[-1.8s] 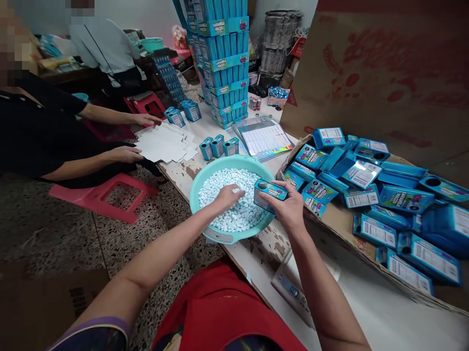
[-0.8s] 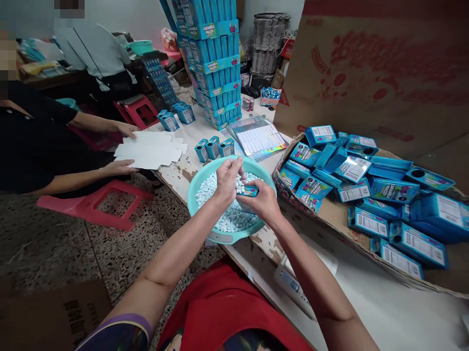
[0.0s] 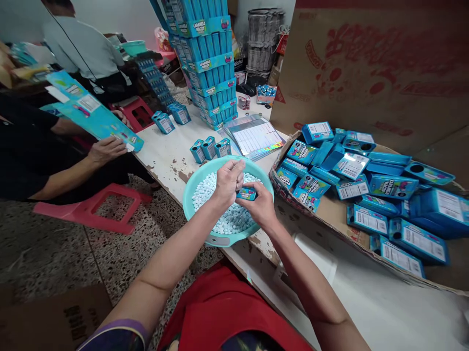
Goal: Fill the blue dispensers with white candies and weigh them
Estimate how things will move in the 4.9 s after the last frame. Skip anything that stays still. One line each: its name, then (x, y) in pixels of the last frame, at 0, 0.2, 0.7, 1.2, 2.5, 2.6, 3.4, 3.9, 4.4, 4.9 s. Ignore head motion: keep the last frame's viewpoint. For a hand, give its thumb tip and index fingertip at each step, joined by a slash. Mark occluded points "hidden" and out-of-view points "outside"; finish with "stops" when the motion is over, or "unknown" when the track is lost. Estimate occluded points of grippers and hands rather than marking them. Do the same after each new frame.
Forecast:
blue candy dispenser: (246, 194) (253, 195) (241, 193) (244, 194) (280, 217) (275, 213) (266, 210) (327, 264) stops
handful of white candies: (239, 178) (221, 175) (230, 177) (233, 179) (221, 186) (224, 184) (227, 177) hidden hidden hidden
left hand: (245, 157)/(239, 168) (230, 155)/(224, 166) (238, 164)/(236, 169) (240, 167)/(239, 172) (225, 168)/(223, 177) (227, 163)/(225, 175) (238, 164)/(234, 172) (236, 203)/(234, 196) (235, 213)/(232, 212) (236, 208)/(237, 202)
right hand: (236, 196)/(242, 187) (241, 198)/(249, 187) (234, 197)/(240, 188) (236, 197)/(243, 188) (270, 219)/(280, 208) (265, 215)/(275, 205) (260, 217)/(270, 202) (327, 268)/(342, 256) (379, 297)/(388, 294) (348, 288)/(366, 279)

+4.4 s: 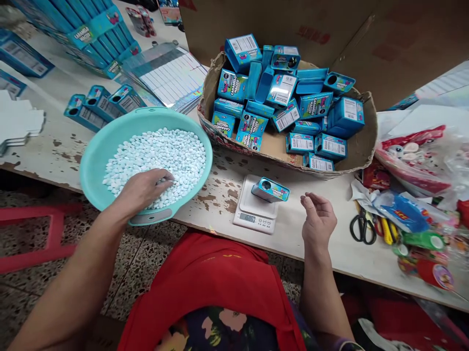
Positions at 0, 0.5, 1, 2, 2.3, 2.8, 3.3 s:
blue candy dispenser: (270, 190) (270, 190) (200, 157) (186, 150) (251, 166) (269, 192) (269, 192)
left hand: (172, 182)/(171, 182) (168, 175)/(169, 168) (150, 132)/(177, 136) (155, 141)/(156, 139) (156, 148)/(147, 137) (162, 171)/(161, 164) (166, 175)/(164, 169)
right hand: (306, 199)/(312, 194) (286, 203)/(298, 190) (204, 166)/(201, 150) (186, 157)/(187, 138) (246, 178)/(259, 163) (279, 206)/(294, 188) (311, 218)/(315, 213)

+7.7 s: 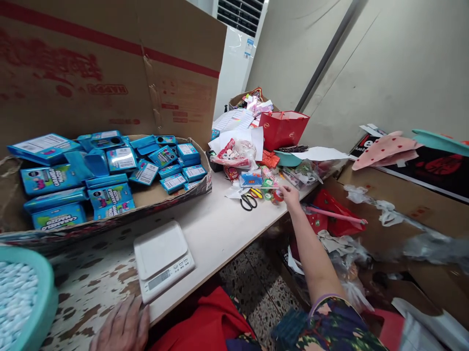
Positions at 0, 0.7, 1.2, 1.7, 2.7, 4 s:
clear pen: (270, 187) (225, 267) (278, 277) (359, 307) (289, 301) (301, 261)
left hand: (147, 316)/(146, 294) (208, 274)/(211, 268) (267, 279)/(259, 282) (281, 281)/(271, 286) (286, 295)/(284, 296) (281, 265)/(277, 268)
right hand: (277, 183)/(278, 188) (245, 258)/(241, 266) (288, 272)/(277, 272) (365, 305)/(356, 308) (293, 304)/(288, 309) (310, 253)/(303, 258)

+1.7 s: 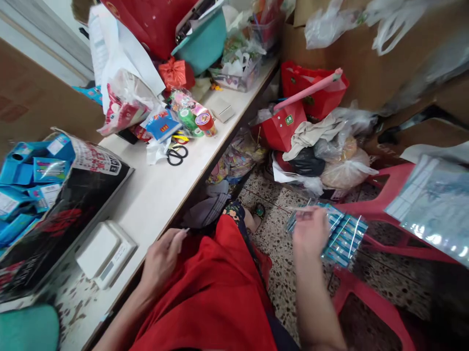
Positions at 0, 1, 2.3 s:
clear pen: (302, 209) (211, 243) (267, 178)
left hand: (191, 234)/(192, 238) (201, 242)/(206, 240) (240, 196)/(241, 199)
right hand: (308, 205)/(301, 210) (214, 244)/(217, 247) (279, 164)/(272, 172)

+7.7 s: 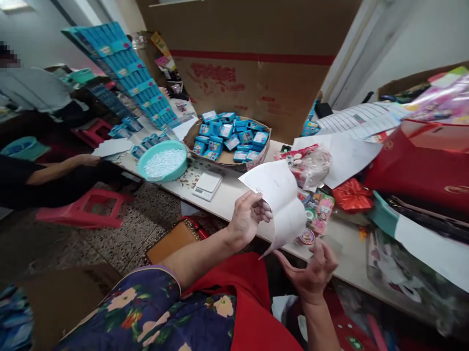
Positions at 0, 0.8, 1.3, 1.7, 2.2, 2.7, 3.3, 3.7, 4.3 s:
clear pen: hidden hidden hidden hidden (234, 269) (213, 214) (225, 213) (248, 199) (247, 199)
white sheet of paper with notes: (278, 200) (250, 197) (260, 216) (244, 216) (236, 208) stops
left hand: (263, 194)/(261, 200) (248, 179)/(247, 179) (240, 185)/(239, 181) (225, 225)/(234, 220) (217, 225)/(225, 221) (208, 215)/(210, 219) (213, 208)/(217, 209) (232, 221)/(241, 211) (230, 205)/(235, 201)
right hand: (282, 248)/(319, 240) (250, 216)/(259, 211) (277, 219)/(276, 220) (264, 220)/(267, 220) (254, 270)/(252, 275) (216, 211)/(220, 208) (226, 211)/(227, 211) (249, 196)/(252, 202) (243, 192)/(244, 196)

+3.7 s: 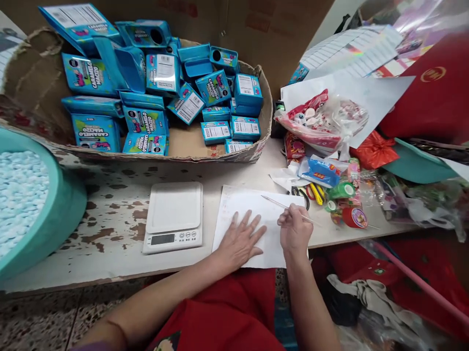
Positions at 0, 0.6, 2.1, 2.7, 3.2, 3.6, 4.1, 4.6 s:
clear pen: (286, 209) (276, 207) (271, 216) (273, 210) stops
left hand: (264, 251)/(268, 227) (242, 227)/(247, 215) (235, 219)/(241, 213) (234, 219)/(239, 213) stops
right hand: (292, 203)/(293, 210) (263, 197)/(263, 202) (249, 203)/(251, 199) (250, 197)/(250, 200) stops

